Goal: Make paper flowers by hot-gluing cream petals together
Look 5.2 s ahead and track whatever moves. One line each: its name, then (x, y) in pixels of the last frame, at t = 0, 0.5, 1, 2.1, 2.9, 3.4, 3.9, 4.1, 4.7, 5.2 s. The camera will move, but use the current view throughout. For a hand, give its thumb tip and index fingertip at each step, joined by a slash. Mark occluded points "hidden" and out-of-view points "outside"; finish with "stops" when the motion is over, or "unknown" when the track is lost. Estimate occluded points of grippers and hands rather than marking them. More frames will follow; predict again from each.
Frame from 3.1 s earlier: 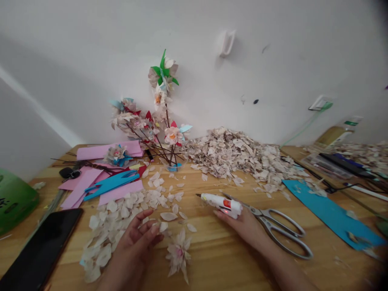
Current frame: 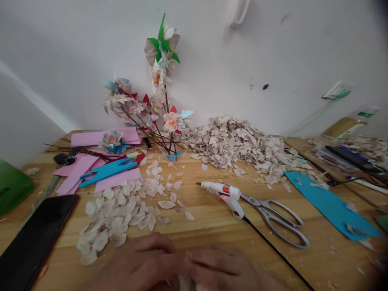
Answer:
cream paper flower with pink center: (187, 284) (186, 274) (185, 276) (199, 232) (197, 220) (199, 225) (183, 250) stops

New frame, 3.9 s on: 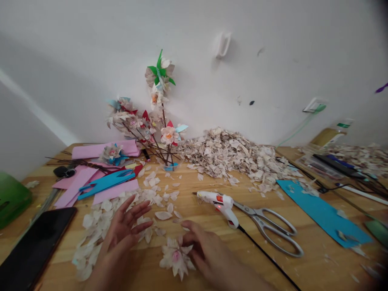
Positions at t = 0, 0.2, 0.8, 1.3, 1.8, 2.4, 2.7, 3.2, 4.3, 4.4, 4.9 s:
cream petal: hidden hidden hidden hidden (191, 227) (190, 233) (189, 238) (191, 241) (190, 238) (189, 240) (187, 233)
left hand: (138, 226)/(134, 198) (138, 224)/(135, 197) (166, 196)/(165, 179) (178, 188)/(181, 175) (187, 221)/(180, 202) (186, 223)/(180, 204) (188, 227)/(183, 208) (186, 237)/(180, 218) (183, 226)/(178, 213) (186, 228)/(181, 215) (184, 230)/(176, 212)
right hand: (197, 254)/(180, 228) (199, 246)/(184, 225) (230, 219)/(227, 214) (229, 218)/(228, 212) (203, 229)/(205, 210) (196, 234)/(204, 221) (194, 237)/(203, 224) (196, 240)/(206, 225) (197, 237)/(206, 224) (195, 237)/(205, 224) (204, 237)/(211, 224)

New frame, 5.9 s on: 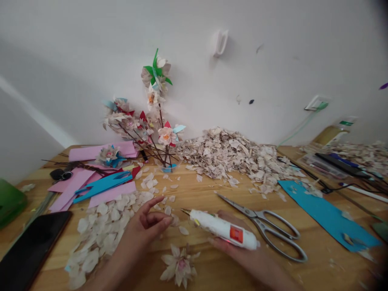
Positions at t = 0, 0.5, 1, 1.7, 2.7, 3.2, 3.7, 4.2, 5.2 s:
white hot glue gun: (223, 230) (222, 232) (222, 231) (222, 232) (221, 227) (219, 208) (222, 205) stops
cream paper flower with pink center: (181, 265) (181, 265) (181, 265) (181, 265) (181, 265) (181, 265) (181, 265) (189, 247) (201, 227)
cream petal: (175, 220) (175, 219) (176, 220) (176, 221) (176, 219) (172, 215) (168, 214) (165, 212) (169, 214)
left hand: (172, 216)/(163, 198) (172, 214)/(163, 197) (173, 216)/(164, 198) (172, 216)/(165, 199) (172, 215)/(165, 199) (170, 211)/(164, 197) (165, 208)/(160, 196) (161, 206)/(157, 195) (165, 211)/(160, 200)
right hand: (212, 240)/(213, 238) (209, 242)/(215, 245) (210, 240)/(214, 243) (209, 243)/(213, 245) (211, 234)/(217, 235) (214, 215)/(217, 201) (198, 246)/(183, 212) (190, 249)/(188, 213) (199, 229)/(214, 210)

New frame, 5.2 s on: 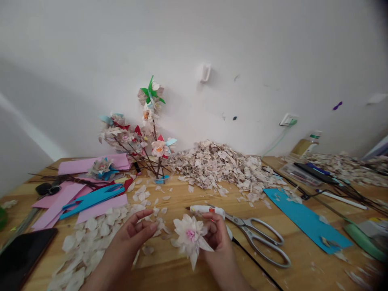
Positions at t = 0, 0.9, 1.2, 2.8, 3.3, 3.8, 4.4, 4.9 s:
cream paper flower with pink center: (191, 235) (200, 241) (199, 238) outside outside (191, 288) (185, 272) (185, 264)
cream petal: (161, 225) (166, 233) (167, 235) hidden hidden hidden hidden hidden
left hand: (157, 221)/(152, 211) (161, 229)/(157, 216) (163, 230)/(159, 217) unknown
right hand: (189, 238)/(204, 218) (192, 237)/(201, 217) (193, 238)/(198, 218) outside outside outside/(178, 282) (197, 257)/(194, 249) (195, 249)/(194, 242)

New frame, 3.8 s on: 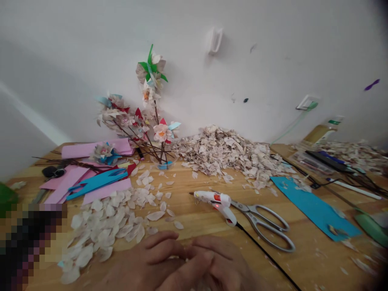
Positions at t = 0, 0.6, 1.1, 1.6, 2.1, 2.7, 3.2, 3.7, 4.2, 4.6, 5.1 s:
cream paper flower with pink center: (194, 270) (187, 256) (187, 247) (181, 251) (175, 244) (176, 236) (174, 221) (165, 209) (155, 233) (162, 262) (164, 264)
right hand: (196, 281)/(181, 264) (201, 240)/(197, 232) (199, 232)/(197, 226) (195, 237)/(189, 228) (191, 236)/(184, 229) (193, 233)/(192, 218) (176, 228)/(192, 211) (164, 218)/(180, 205) (153, 260)/(172, 219) (157, 248)/(167, 224) (160, 266)/(171, 227)

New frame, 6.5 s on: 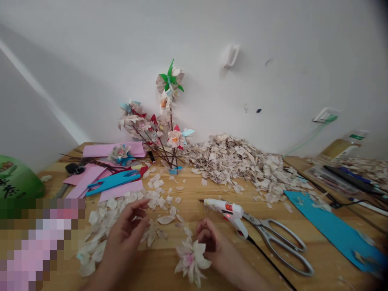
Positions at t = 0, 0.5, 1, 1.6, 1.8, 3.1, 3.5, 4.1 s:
white hot glue gun: (227, 209) (227, 209) (227, 209) (227, 209) (227, 209) (227, 209) (225, 210) (236, 218)
cream paper flower with pink center: (191, 259) (182, 255) stops
cream petal: hidden hidden hidden (152, 219) (160, 226) (181, 209) stops
left hand: (150, 215)/(150, 203) (140, 220)/(149, 204) (142, 243)/(163, 220) (149, 214)/(149, 200) (155, 218)/(154, 205) (182, 209)/(175, 196) (182, 212)/(175, 197) (181, 212)/(171, 196)
right hand: (200, 257)/(198, 235) (199, 256)/(189, 230) (220, 258)/(198, 231) (224, 241)/(210, 230) (220, 237)/(210, 228) (259, 219)/(263, 199) (220, 218)/(216, 209) (223, 227)/(220, 230)

